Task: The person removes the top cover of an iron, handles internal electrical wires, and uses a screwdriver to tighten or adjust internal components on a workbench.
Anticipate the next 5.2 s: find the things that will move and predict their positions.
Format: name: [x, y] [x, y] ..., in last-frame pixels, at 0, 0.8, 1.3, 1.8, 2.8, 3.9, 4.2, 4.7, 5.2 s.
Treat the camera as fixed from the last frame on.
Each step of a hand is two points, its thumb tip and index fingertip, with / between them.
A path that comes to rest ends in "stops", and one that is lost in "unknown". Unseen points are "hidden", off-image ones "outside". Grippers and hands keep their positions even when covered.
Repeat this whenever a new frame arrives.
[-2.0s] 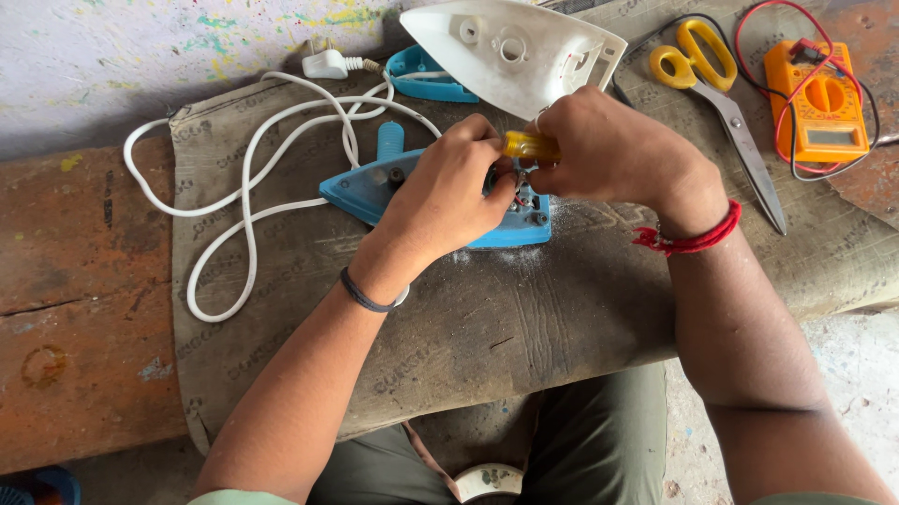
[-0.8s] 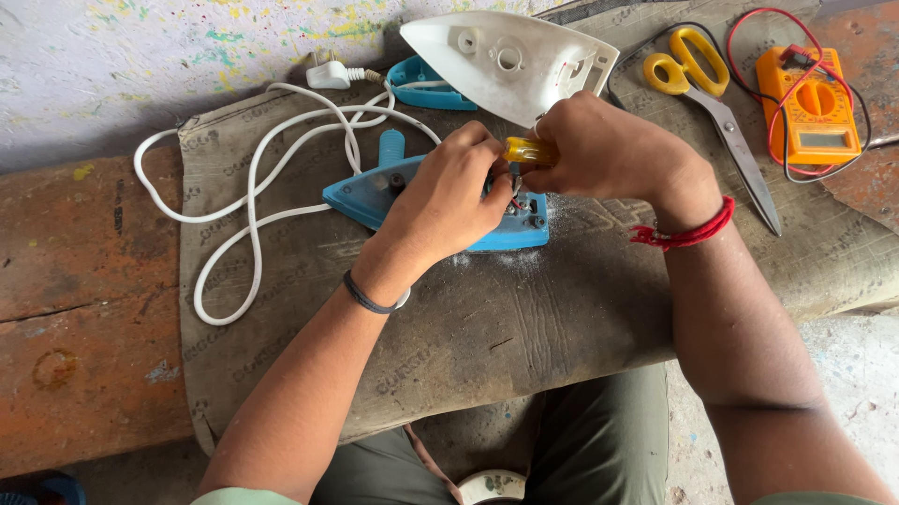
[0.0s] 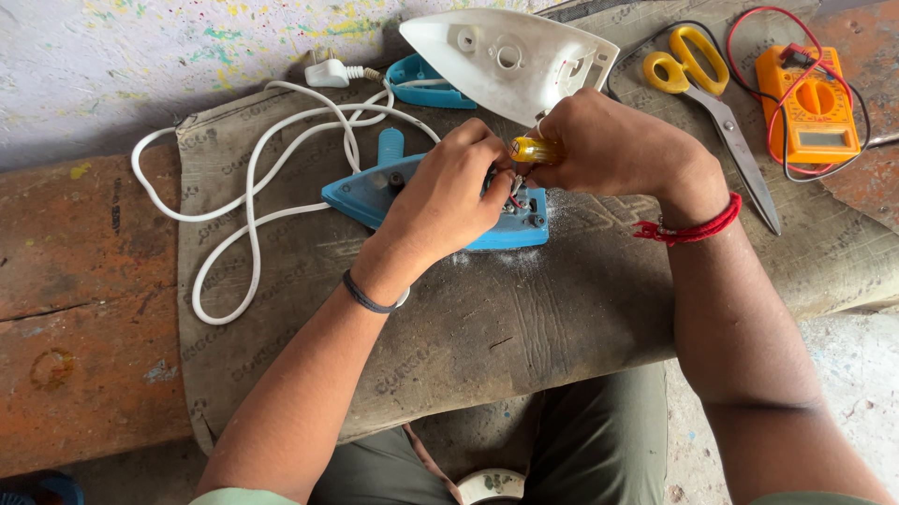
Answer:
yellow-handled screwdriver: [548, 151] [550, 154] [551, 150] [556, 143] [559, 130] [549, 125] [547, 122] [546, 118] [553, 114]
thin dark wire with metal terminal: [517, 175] [516, 176] [516, 175] [517, 166] [513, 156] [507, 142] [504, 141] [502, 137] [499, 135]
left hand: [509, 172]/[501, 167] [508, 184]/[499, 182] [510, 184]/[500, 183] [508, 169]/[502, 170] [514, 156]/[505, 155] [509, 150]/[505, 122] [510, 147]/[507, 125] [508, 145]/[505, 123] [508, 145]/[494, 106]
right hand: [532, 184]/[540, 161] [532, 184]/[539, 160] [535, 183]/[541, 154] [535, 174]/[546, 146] [525, 158]/[561, 148] [519, 150]/[539, 133] [516, 146]/[537, 133] [515, 144]/[539, 132] [515, 149]/[513, 125]

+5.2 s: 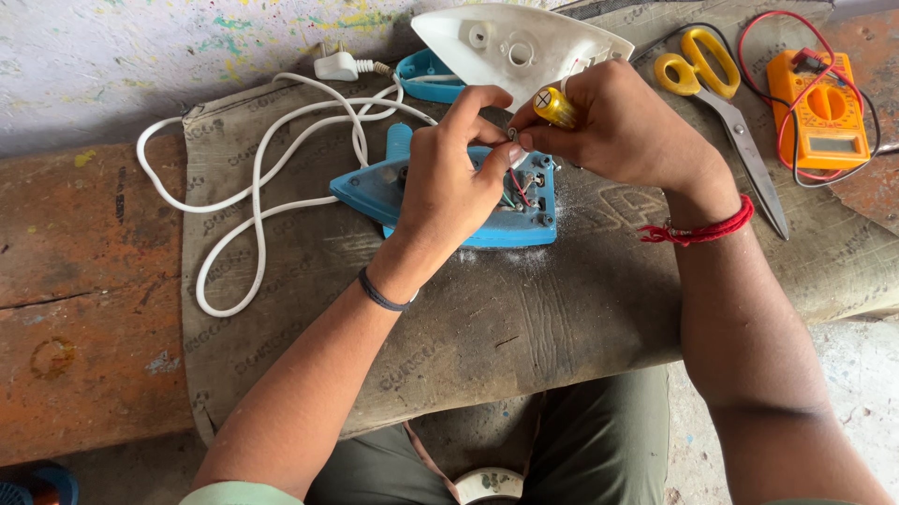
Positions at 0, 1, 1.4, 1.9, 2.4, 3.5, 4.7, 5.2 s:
left hand: [519, 142]/[507, 102] [517, 136]/[503, 108] [518, 138]/[501, 105] [516, 138]/[496, 107] [516, 139]/[497, 109] [515, 141]/[509, 139] stops

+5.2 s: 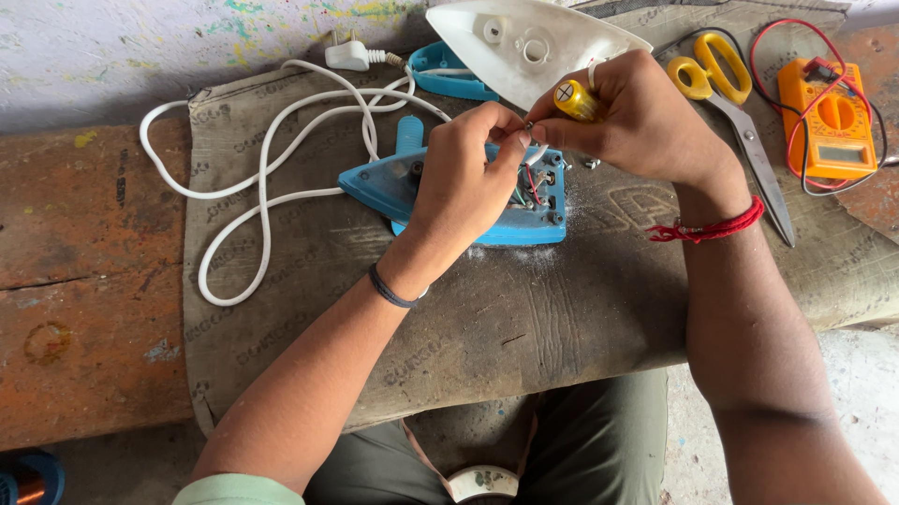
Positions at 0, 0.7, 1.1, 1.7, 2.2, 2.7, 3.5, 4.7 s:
yellow-handled screwdriver: [584, 105] [581, 105] [580, 104] [580, 103] [583, 100] [582, 102] [585, 112] [727, 68]
left hand: [525, 133]/[521, 137] [523, 133]/[520, 135] [524, 133]/[520, 135] [524, 131]/[518, 137] [525, 133]/[520, 138] [523, 136]/[519, 142] [520, 128]/[539, 113] [532, 135]/[547, 125]
right hand: [536, 137]/[533, 118] [538, 134]/[534, 119] [535, 136]/[531, 121] [533, 140]/[526, 118] [530, 141]/[534, 120] [534, 144]/[541, 121] [535, 145]/[536, 120] outside/[759, 34]

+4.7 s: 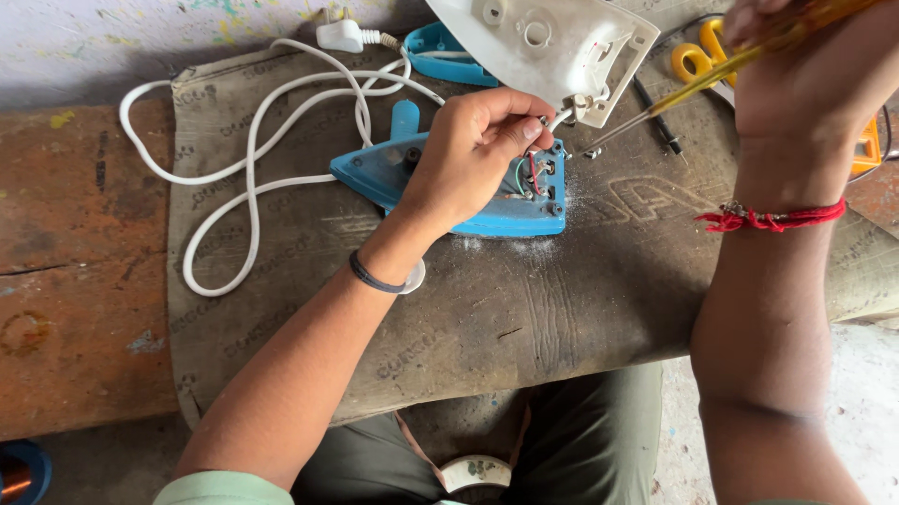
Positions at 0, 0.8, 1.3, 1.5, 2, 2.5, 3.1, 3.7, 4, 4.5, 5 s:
yellow-handled screwdriver: [744, 56] [697, 49] [702, 50] [691, 50] [688, 49] [686, 52] [685, 61] [682, 86] [683, 88] [588, 97] [572, 109]
thin dark wire with metal terminal: [539, 123] [546, 131] [545, 130] [545, 131] [545, 131] [544, 132] [545, 142] [549, 146] [540, 128] stops
left hand: [538, 123]/[554, 114] [541, 131]/[554, 121] [541, 129]/[554, 123] [541, 129]/[554, 121] [541, 131]/[554, 125] [539, 131]/[552, 121] [540, 143]/[549, 136] [545, 140]/[553, 141] [539, 127]/[550, 123] [536, 121]/[547, 113] [533, 123]/[545, 113]
right hand: outside/[780, 20] outside/[776, 39] outside/[784, 27] outside outside/[790, 6] outside outside/[770, 5] outside/[774, 2] [648, 41]/[656, 60] [548, 136]/[555, 111] [537, 142]/[552, 103]

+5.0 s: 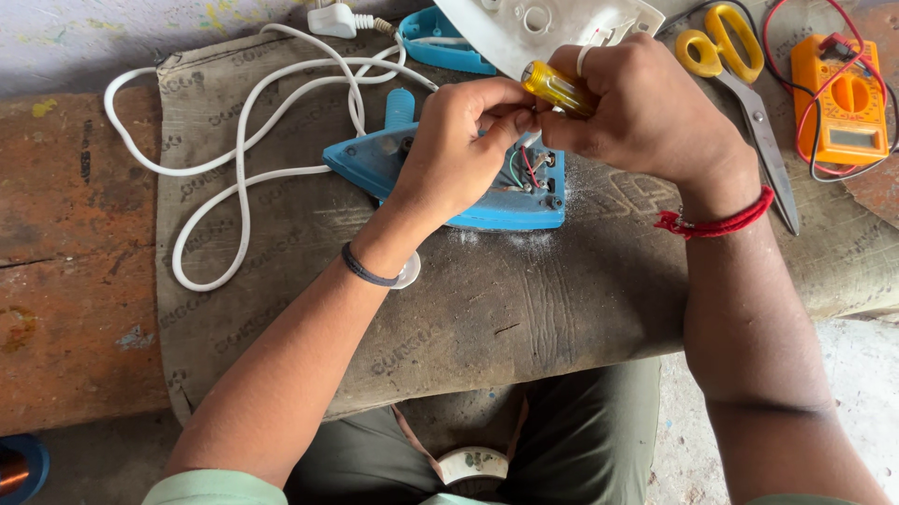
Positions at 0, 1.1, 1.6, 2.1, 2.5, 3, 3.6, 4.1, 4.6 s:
yellow-handled screwdriver: [572, 95] [580, 81] [579, 86] [583, 78] [582, 76] [579, 78] [570, 88] [592, 74] [594, 75]
left hand: [531, 110]/[543, 100] [532, 115]/[533, 108] [524, 106]/[530, 107] [519, 103]/[528, 107] [523, 103]/[529, 107] [522, 100]/[529, 108] [516, 100]/[524, 116] [531, 105]/[532, 97] [530, 109]/[529, 100]
right hand: [535, 130]/[551, 89] [547, 115]/[568, 87] [544, 119]/[558, 90] [538, 116]/[556, 81] [542, 110]/[552, 86] [538, 111]/[557, 87] [536, 114]/[571, 90] [545, 106]/[565, 86] [548, 110]/[551, 90]

